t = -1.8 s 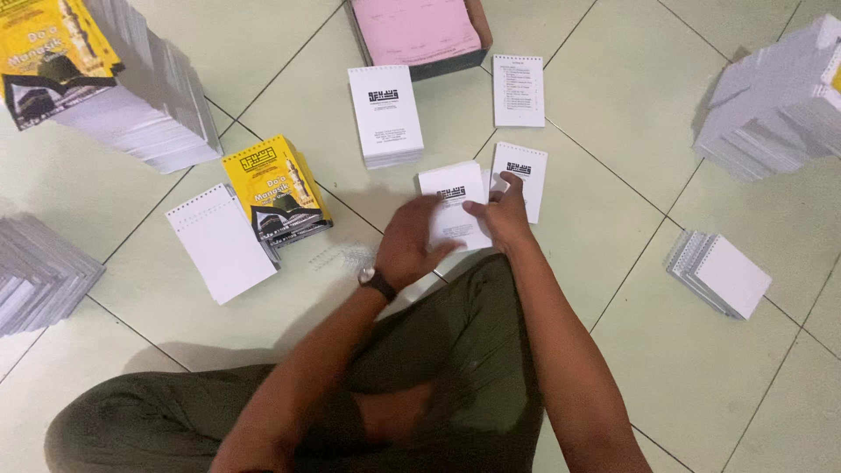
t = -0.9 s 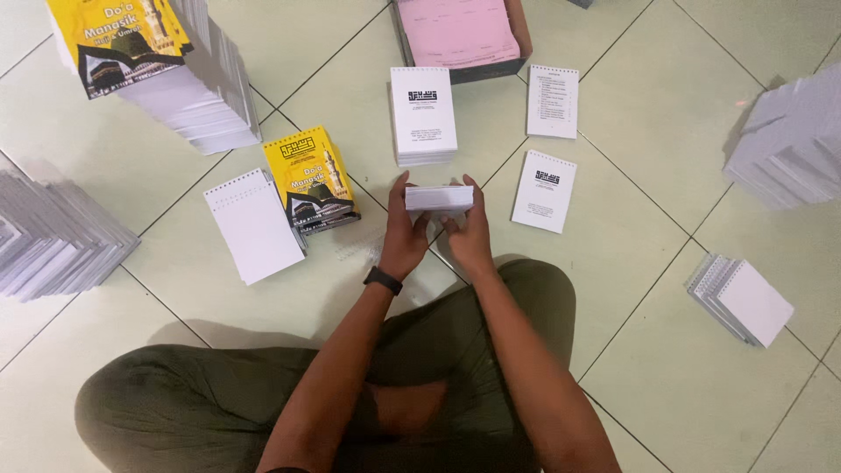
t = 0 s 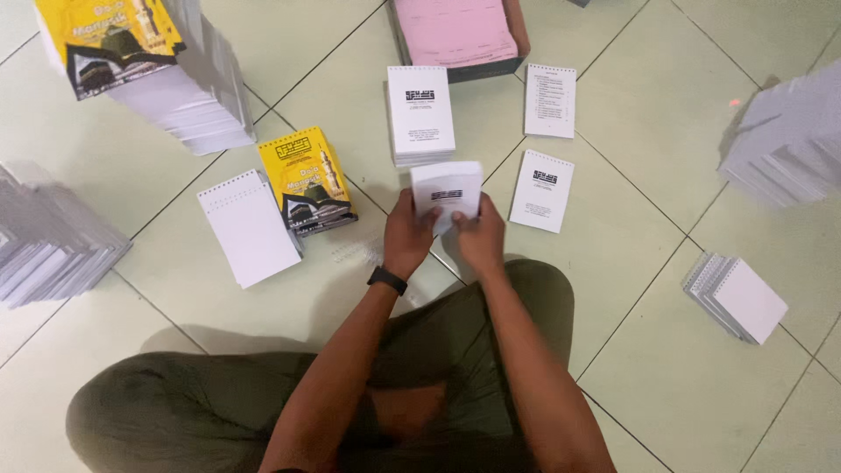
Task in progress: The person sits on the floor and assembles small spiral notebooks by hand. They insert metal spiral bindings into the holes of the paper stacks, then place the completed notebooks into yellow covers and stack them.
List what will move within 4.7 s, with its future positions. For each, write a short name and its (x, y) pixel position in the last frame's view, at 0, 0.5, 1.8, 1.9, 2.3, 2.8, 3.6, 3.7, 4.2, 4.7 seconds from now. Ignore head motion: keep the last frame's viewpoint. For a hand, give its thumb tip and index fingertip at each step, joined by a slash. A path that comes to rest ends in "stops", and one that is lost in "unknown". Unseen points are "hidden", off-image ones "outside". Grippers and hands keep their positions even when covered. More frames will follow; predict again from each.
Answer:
stack of white printed pages: (445, 193) (478, 199) (481, 191) stops
left hand: (439, 208)/(425, 196) (460, 248)/(468, 204) (486, 206)/(477, 194) (485, 205)/(477, 194) (483, 201)/(476, 193) (482, 198)/(476, 193) (482, 199)/(473, 190) (483, 201)/(474, 189) stops
right hand: (454, 214)/(469, 192) (477, 216)/(498, 212) (521, 180)/(501, 205) stops

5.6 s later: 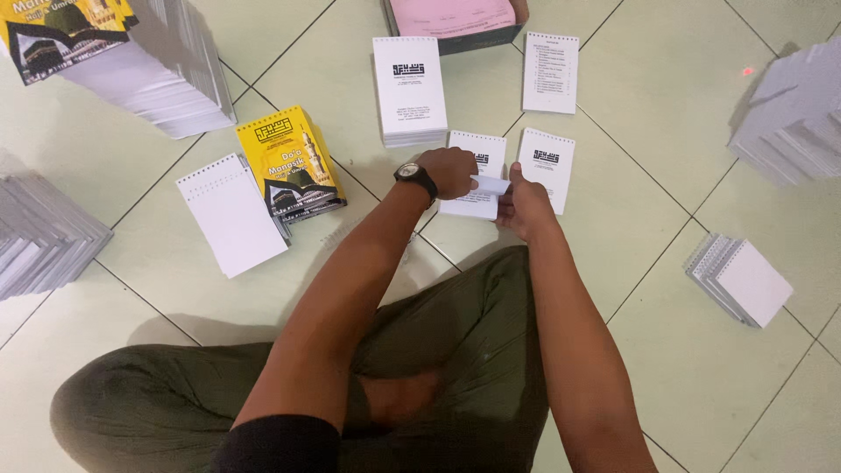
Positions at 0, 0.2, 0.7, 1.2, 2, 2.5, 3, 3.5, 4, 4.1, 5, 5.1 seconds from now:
right hand: (514, 163)/(498, 188) (513, 163)/(497, 189) (515, 162)/(497, 187) (514, 164)/(500, 188) (515, 162)/(497, 186) (514, 162)/(495, 187) (512, 166)/(495, 188) (499, 215)/(496, 192) (497, 208)/(493, 187) stops

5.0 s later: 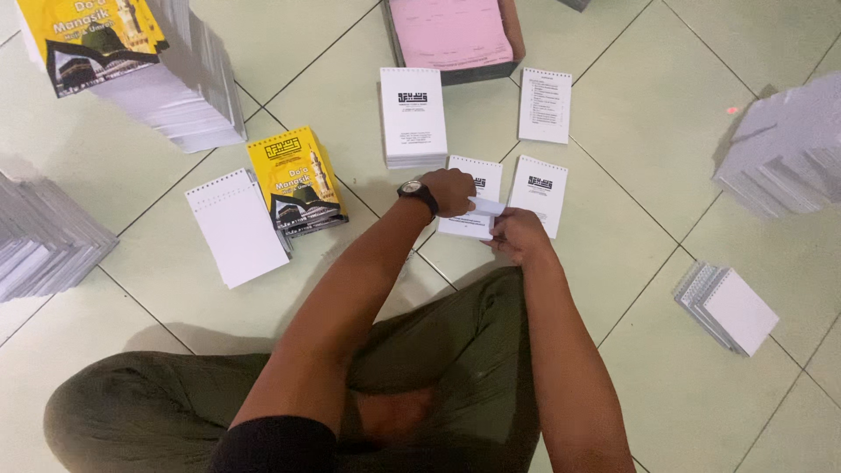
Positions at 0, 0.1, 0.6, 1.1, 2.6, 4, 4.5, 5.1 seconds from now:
stack of white printed pages: (472, 198) (471, 198) (472, 199) (473, 199) (473, 196) (474, 199) (472, 201) (459, 224)
left hand: (477, 205)/(469, 195) (476, 205)/(468, 194) (476, 208)/(469, 195) (476, 209)/(469, 198) (477, 208)/(470, 198) (478, 204)/(471, 194) (463, 224)/(460, 217) (450, 257)/(456, 240)
right hand: (488, 231)/(490, 210) (489, 232)/(490, 210) (489, 230)/(491, 211) (475, 241)/(494, 211) (471, 241)/(488, 208) (488, 225)/(486, 223) (499, 199)/(489, 215) (490, 207)/(489, 208)

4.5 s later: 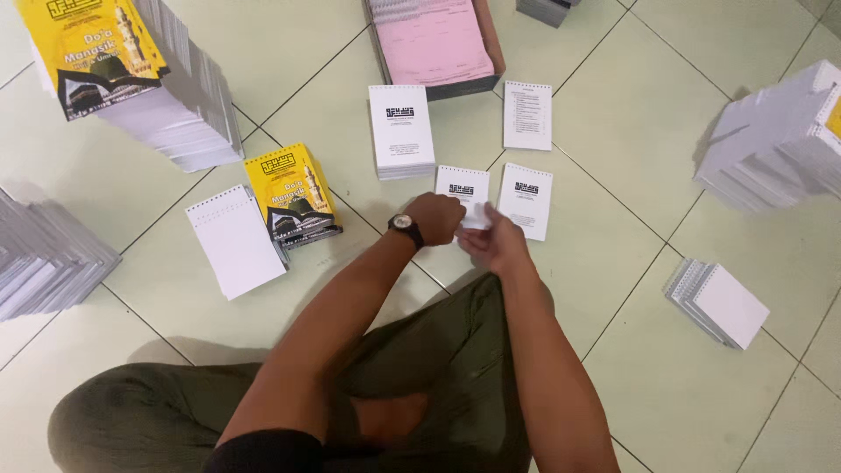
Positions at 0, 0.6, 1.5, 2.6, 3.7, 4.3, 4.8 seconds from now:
stack of white printed pages: (461, 208) (450, 230) (459, 208) stops
white notebook page block: hidden (463, 196) (452, 206) (168, 203) (168, 230) (107, 218) (37, 231)
yellow printed cover: (290, 193) (290, 193) (290, 193) (290, 193) (310, 167) (121, 208) (59, 219)
left hand: (453, 230)/(450, 223) (442, 262)/(447, 245) (435, 209)/(427, 191) (157, 205)/(138, 194) (150, 221)/(147, 213) (89, 219)/(89, 213) (25, 224)/(27, 227)
right hand: (485, 203)/(477, 220) (477, 211)/(477, 213) (487, 216)/(479, 195) (337, 232)/(349, 224) (331, 189)/(341, 207) (196, 238)/(207, 243) (224, 286)/(220, 280)

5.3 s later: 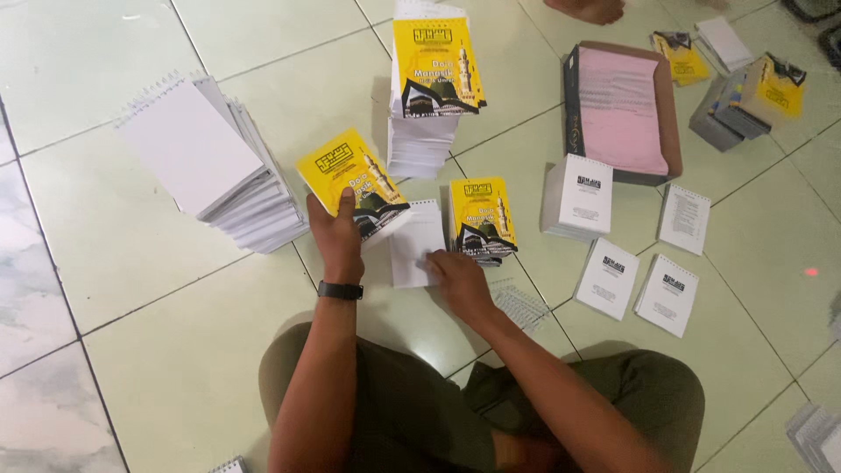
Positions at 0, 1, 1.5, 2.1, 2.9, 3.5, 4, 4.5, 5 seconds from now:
white notebook page block: (353, 191) (483, 303) (470, 308) (468, 311) (474, 314) (431, 288) (457, 315) (466, 327) (475, 333)
white punched back cover: (418, 243) hidden hidden hidden (471, 315) (429, 289) (455, 314) (465, 326) (473, 332)
metal spiral binding: hidden hidden hidden hidden hidden hidden (532, 290) (485, 287) (496, 290)
left hand: (349, 184)/(340, 191) (469, 310)/(455, 276) (463, 320)/(460, 307) (456, 321)/(458, 314) (477, 313)/(437, 286) (427, 282)/(412, 271) (457, 305)/(427, 280) (463, 322)/(460, 301) (473, 325)/(470, 309)
right hand: (427, 267)/(424, 261) (499, 322)/(500, 301) (485, 325)/(487, 306) (481, 328)/(480, 319) (493, 347)/(503, 300) (489, 299)/(482, 289) (532, 290)/(531, 271) (475, 292)/(476, 270) (483, 294)/(483, 284)

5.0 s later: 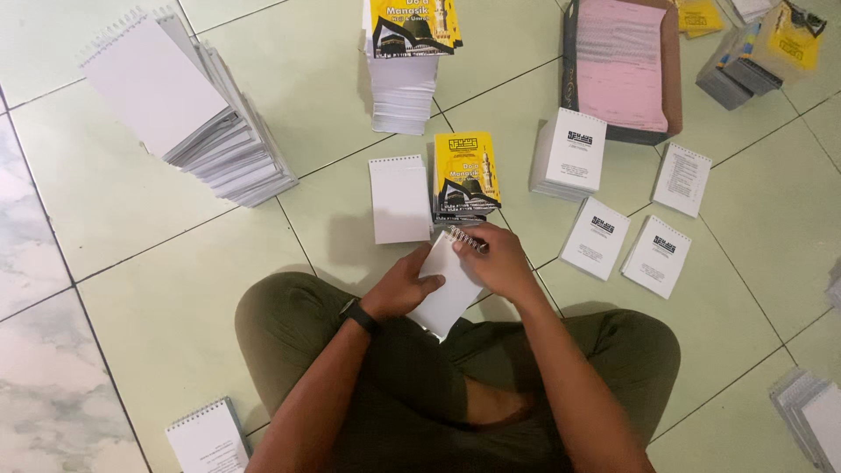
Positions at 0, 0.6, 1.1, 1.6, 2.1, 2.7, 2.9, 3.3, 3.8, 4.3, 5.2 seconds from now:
white notebook page block: (447, 282) (456, 289) (457, 291) (455, 295) (453, 302) (454, 290) (450, 288) (451, 287) (446, 286) (443, 280) (444, 279)
white punched back cover: (447, 282) (456, 289) (457, 291) (455, 295) (453, 302) (454, 290) (450, 288) (451, 287) (446, 286) (443, 280) (444, 279)
metal spiral binding: (469, 240) (476, 251) (481, 254) (479, 252) (481, 260) (478, 243) (475, 242) (472, 239) (469, 240) (467, 233) (466, 234)
left hand: (444, 273)/(443, 259) (461, 282)/(445, 245) (460, 284)/(447, 245) (456, 289)/(459, 253) (455, 291)/(457, 253) (452, 279)/(460, 247) (450, 278)/(456, 246) (450, 277)/(455, 245) (442, 276)/(449, 245) (439, 271)/(446, 240) (442, 271)/(446, 237)
right hand: (456, 243)/(458, 235) (463, 252)/(462, 250) (461, 260)/(467, 250) (461, 244)/(462, 248) (458, 262)/(465, 249) (460, 246)/(469, 244) (458, 246)/(470, 246) (465, 254)/(481, 254) (470, 261)/(482, 260) (475, 256)/(489, 254) (459, 243)/(465, 235)

